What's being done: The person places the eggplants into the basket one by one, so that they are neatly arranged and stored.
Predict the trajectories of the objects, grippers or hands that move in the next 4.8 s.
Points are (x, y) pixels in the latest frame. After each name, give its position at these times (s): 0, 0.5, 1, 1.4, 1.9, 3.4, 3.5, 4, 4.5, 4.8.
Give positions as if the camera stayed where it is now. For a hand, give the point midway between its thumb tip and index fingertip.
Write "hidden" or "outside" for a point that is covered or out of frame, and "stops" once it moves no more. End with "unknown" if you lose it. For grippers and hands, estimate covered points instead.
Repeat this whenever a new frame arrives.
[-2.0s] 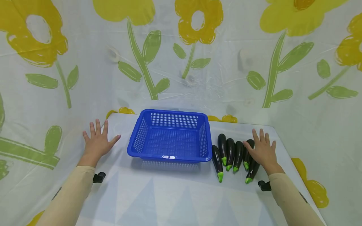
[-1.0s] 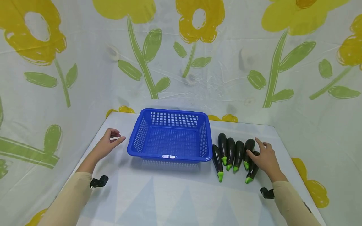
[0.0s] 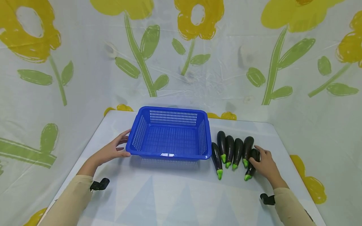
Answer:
dark eggplant with green stem: (252, 164) (252, 164) (252, 164) (253, 162) (250, 159) (237, 147) (235, 146) (229, 141) (222, 136) (216, 134)
right hand: (253, 153) (253, 154) (254, 154) (254, 151) (251, 147) (236, 136) (235, 135) (228, 129) (220, 125) (215, 123)

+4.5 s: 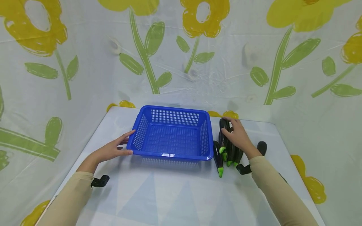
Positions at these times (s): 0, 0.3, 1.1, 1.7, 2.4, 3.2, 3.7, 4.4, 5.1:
dark eggplant with green stem: (224, 134) (218, 132) (201, 130) (195, 129) (185, 126) (174, 127) (168, 128) (159, 130) (153, 135)
right hand: (222, 123) (217, 121) (198, 119) (191, 117) (181, 115) (170, 117) (164, 118) (154, 121) (150, 127)

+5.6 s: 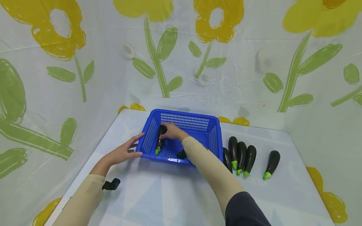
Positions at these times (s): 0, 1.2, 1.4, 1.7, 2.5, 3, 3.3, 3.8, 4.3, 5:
right hand: (159, 131) (168, 129) (171, 129) (174, 128) (184, 127) (194, 126) (201, 126) (213, 126) (221, 129) (236, 138)

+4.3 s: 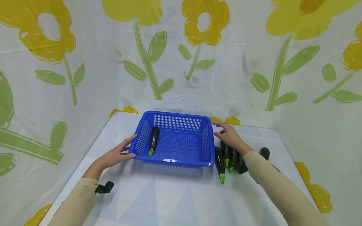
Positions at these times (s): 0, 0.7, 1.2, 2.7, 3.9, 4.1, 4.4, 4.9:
dark eggplant with green stem: (241, 161) (241, 161) (241, 161) (241, 158) (240, 151) (238, 149) (234, 146) (226, 141)
right hand: (212, 128) (227, 137) (235, 140) (240, 149) (239, 141) (237, 139) (232, 137) (225, 131)

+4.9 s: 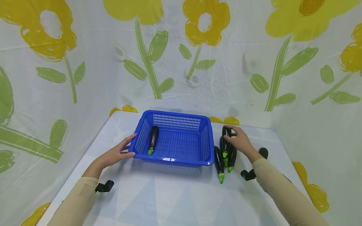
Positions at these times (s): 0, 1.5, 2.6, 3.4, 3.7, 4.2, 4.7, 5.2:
dark eggplant with green stem: (226, 141) (204, 133) (186, 131) (176, 131) (173, 132) (167, 135) (159, 140) (157, 140)
right hand: (224, 131) (200, 124) (182, 122) (171, 122) (168, 123) (163, 127) (160, 131) (160, 131)

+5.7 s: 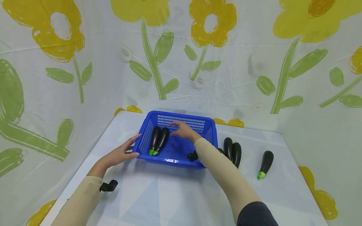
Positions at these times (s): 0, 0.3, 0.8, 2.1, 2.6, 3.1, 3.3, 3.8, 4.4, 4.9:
right hand: (168, 130) (171, 129) (178, 128) (196, 127) (202, 127) (211, 128) (215, 127) (223, 131) (232, 141) (235, 146)

